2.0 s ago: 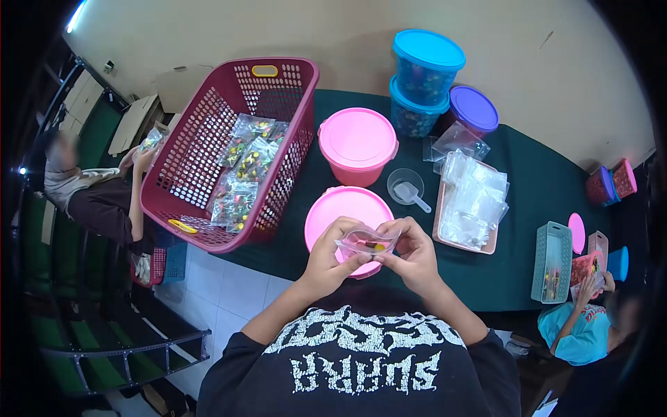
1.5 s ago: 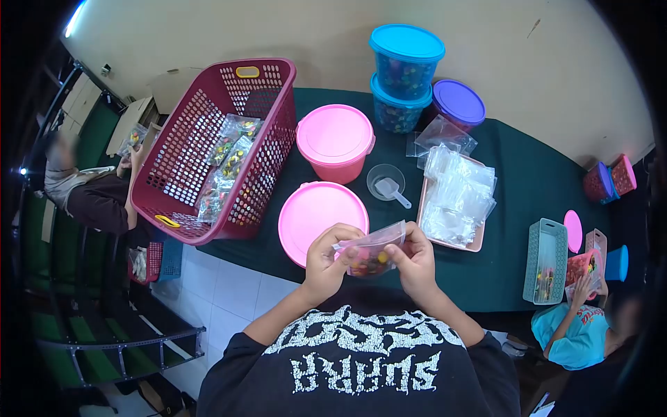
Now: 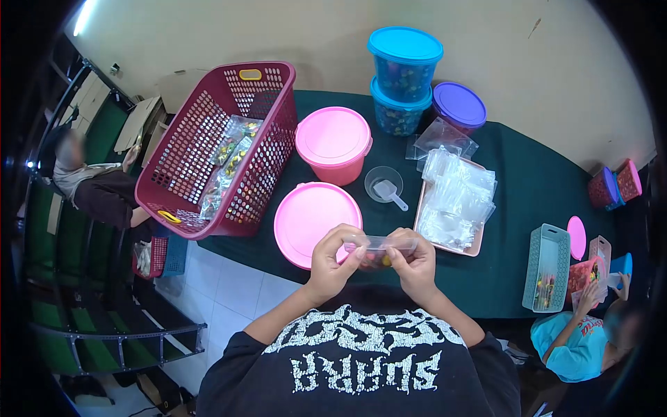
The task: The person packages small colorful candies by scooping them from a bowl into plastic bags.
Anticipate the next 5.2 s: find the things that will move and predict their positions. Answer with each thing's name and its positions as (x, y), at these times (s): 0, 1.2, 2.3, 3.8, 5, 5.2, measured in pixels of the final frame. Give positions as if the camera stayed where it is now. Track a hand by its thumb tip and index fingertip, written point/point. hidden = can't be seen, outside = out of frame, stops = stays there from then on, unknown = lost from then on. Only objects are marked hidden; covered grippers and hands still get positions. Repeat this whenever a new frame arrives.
clear plastic bag of colorful candies: (375, 251) (381, 254) (388, 254) (390, 200) (343, 241) (327, 230)
left hand: (366, 250)/(364, 246) (371, 268)/(367, 267) (357, 277)/(366, 259) (328, 227)/(337, 223) (323, 253)/(327, 239) (294, 246)/(299, 229)
right hand: (387, 251)/(384, 249) (383, 255)/(384, 254) (373, 263)/(386, 251) (382, 223)/(371, 226) (335, 251)/(331, 251) (308, 241)/(305, 239)

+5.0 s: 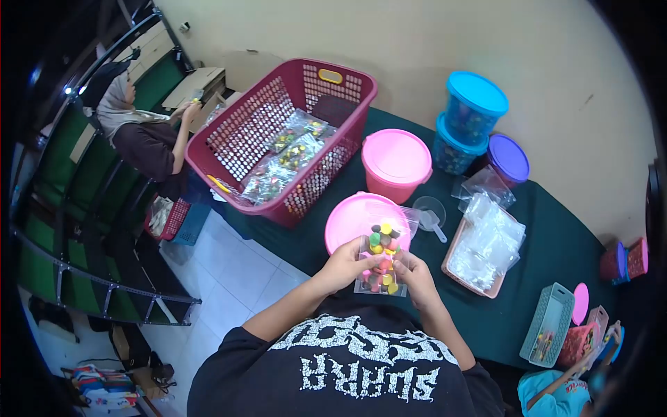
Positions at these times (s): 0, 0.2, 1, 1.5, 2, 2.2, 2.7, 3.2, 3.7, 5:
clear plastic bag of colorful candies: (385, 255) (372, 242) (269, 180) stops
clear plastic zip bag: hidden hidden hidden hidden hidden hidden (488, 271) (488, 265) (489, 270) (435, 282)
left hand: (383, 259)/(386, 248) (358, 246)/(364, 232) (224, 131)/(220, 123) (217, 140)/(222, 129) (316, 202)/(325, 197) (410, 252)/(417, 248) (476, 266)/(482, 244) (472, 269)/(473, 249) (484, 252)/(494, 264) (431, 292)/(448, 261)
right hand: (392, 260)/(385, 260) (371, 245)/(365, 242) (279, 119)/(293, 130) (303, 145)/(290, 145) (464, 269)/(458, 262) (491, 287)/(486, 282) (501, 270)/(509, 271) (504, 264)/(506, 267) (478, 289)/(481, 282) (432, 284)/(433, 289)

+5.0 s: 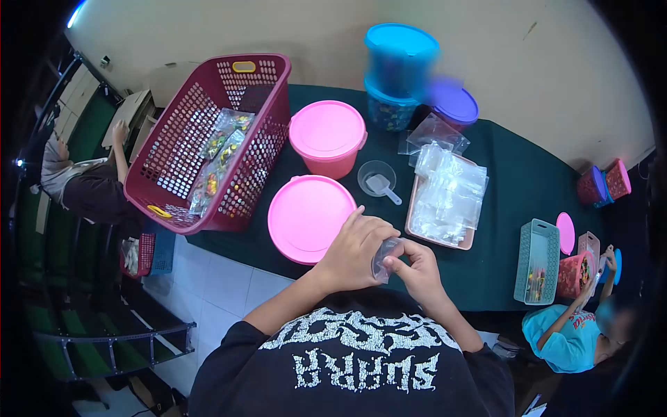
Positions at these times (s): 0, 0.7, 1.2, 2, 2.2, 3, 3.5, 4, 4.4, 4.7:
clear plastic zip bag: (386, 259) (278, 249) (260, 240) (245, 222) (245, 220) (259, 215) (262, 232) (264, 231) stops
round pink lid: (312, 219) (312, 219) (312, 219) (320, 160) (322, 127) stops
small translucent plastic scoop: (380, 186) (380, 186) (380, 186) hidden hidden (388, 188) (380, 192) (341, 221) (330, 231) (329, 225)
left hand: (388, 267)/(395, 232) (285, 263)/(286, 226) (271, 257)/(266, 219) (262, 236)/(254, 201) (261, 236)/(253, 202) (271, 227)/(262, 198) (273, 217)/(272, 203) (279, 221)/(285, 202) (283, 225)/(284, 204) (282, 227)/(281, 204)
right hand: (384, 260)/(389, 265) (291, 235)/(300, 230) (274, 249)/(291, 227) (318, 207)/(318, 204) (323, 160)/(323, 157) (394, 200)/(403, 196) (387, 207)/(395, 201) (347, 235)/(348, 223) (336, 245)/(341, 235) (336, 240)/(343, 231)

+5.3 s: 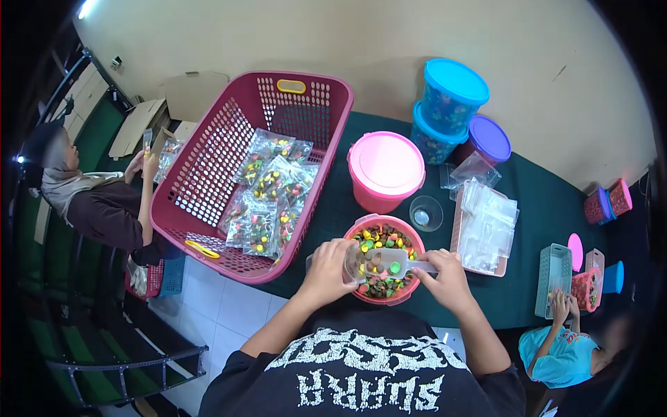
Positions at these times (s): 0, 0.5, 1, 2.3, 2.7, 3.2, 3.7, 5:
clear plastic zip bag: (349, 265) (365, 254) (353, 295) (328, 261) (331, 264) (341, 260) (336, 260) (354, 252)
small translucent plastic scoop: (390, 264) (388, 244) (370, 283) (364, 253) (395, 259) (395, 271) (393, 268) (410, 267)
left hand: (356, 280)/(353, 243) (380, 271)/(371, 227) (372, 306)/(398, 281) (348, 251)/(333, 226) (349, 246)/(335, 224) (359, 247)/(350, 225) (356, 250)/(347, 227) (359, 264)/(358, 235)
right hand: (414, 273)/(420, 261) (413, 243)/(421, 228) (385, 296)/(385, 281) (386, 276)/(381, 268) (415, 278)/(410, 269) (408, 291)/(408, 282) (410, 282)/(409, 281) (437, 267)/(439, 277)

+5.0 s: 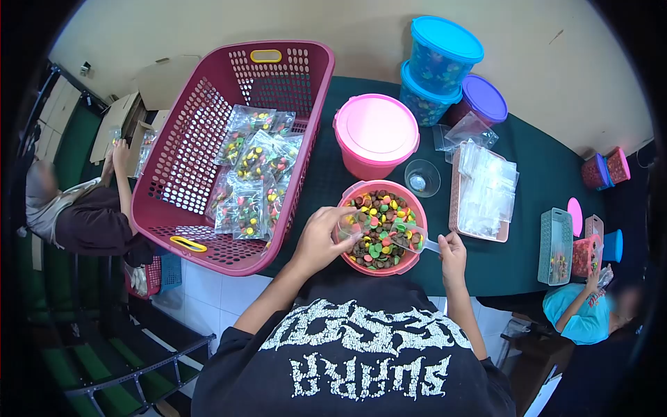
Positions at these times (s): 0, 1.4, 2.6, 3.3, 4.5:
clear plastic zip bag: (349, 228) (358, 255) (360, 248) (328, 236) (336, 239)
small translucent plastic scoop: (411, 238) (392, 235) (406, 235) (407, 246) (387, 251)
left hand: (356, 240)/(352, 209) (388, 252)/(407, 218) (385, 261)/(399, 221) (344, 228)/(329, 200) (358, 238)/(348, 210)
right hand: (439, 237)/(442, 247) (400, 193)/(418, 187) (468, 182)/(481, 192) (418, 232)/(431, 236) (414, 247)/(418, 258)

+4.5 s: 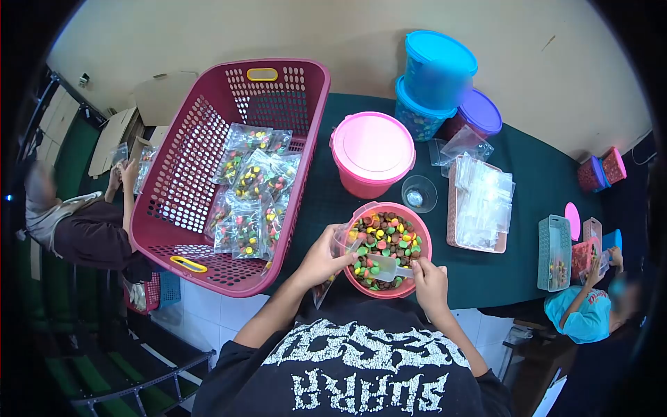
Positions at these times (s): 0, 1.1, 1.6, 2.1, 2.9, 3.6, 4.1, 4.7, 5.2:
clear plastic zip bag: (336, 259) (367, 291) (345, 280) (332, 280) (317, 276) (371, 289) (355, 302) (368, 307) (443, 300)
round pink lid: (373, 146) (373, 146) (373, 146) (373, 146) (396, 205) (392, 254) (404, 252) (391, 254) (433, 273)
small translucent plastic scoop: (386, 268) (393, 282) (424, 201) (424, 203) (433, 209) (444, 216) stops
left hand: (357, 257)/(347, 229) (384, 304)/(412, 265) (333, 271)/(332, 232) (298, 273)/(315, 233) (295, 270)/(307, 229) (352, 299)/(354, 259) (330, 313)/(330, 271) (350, 317)/(351, 275) (454, 314)/(441, 274)
right hand: (413, 264)/(417, 274) (420, 285)/(444, 273) (442, 203)/(444, 209) (436, 199)/(439, 195) (410, 250)/(409, 246) (411, 291)/(409, 285) (413, 289)/(411, 284) (395, 295)/(393, 287) (445, 317)/(439, 285)

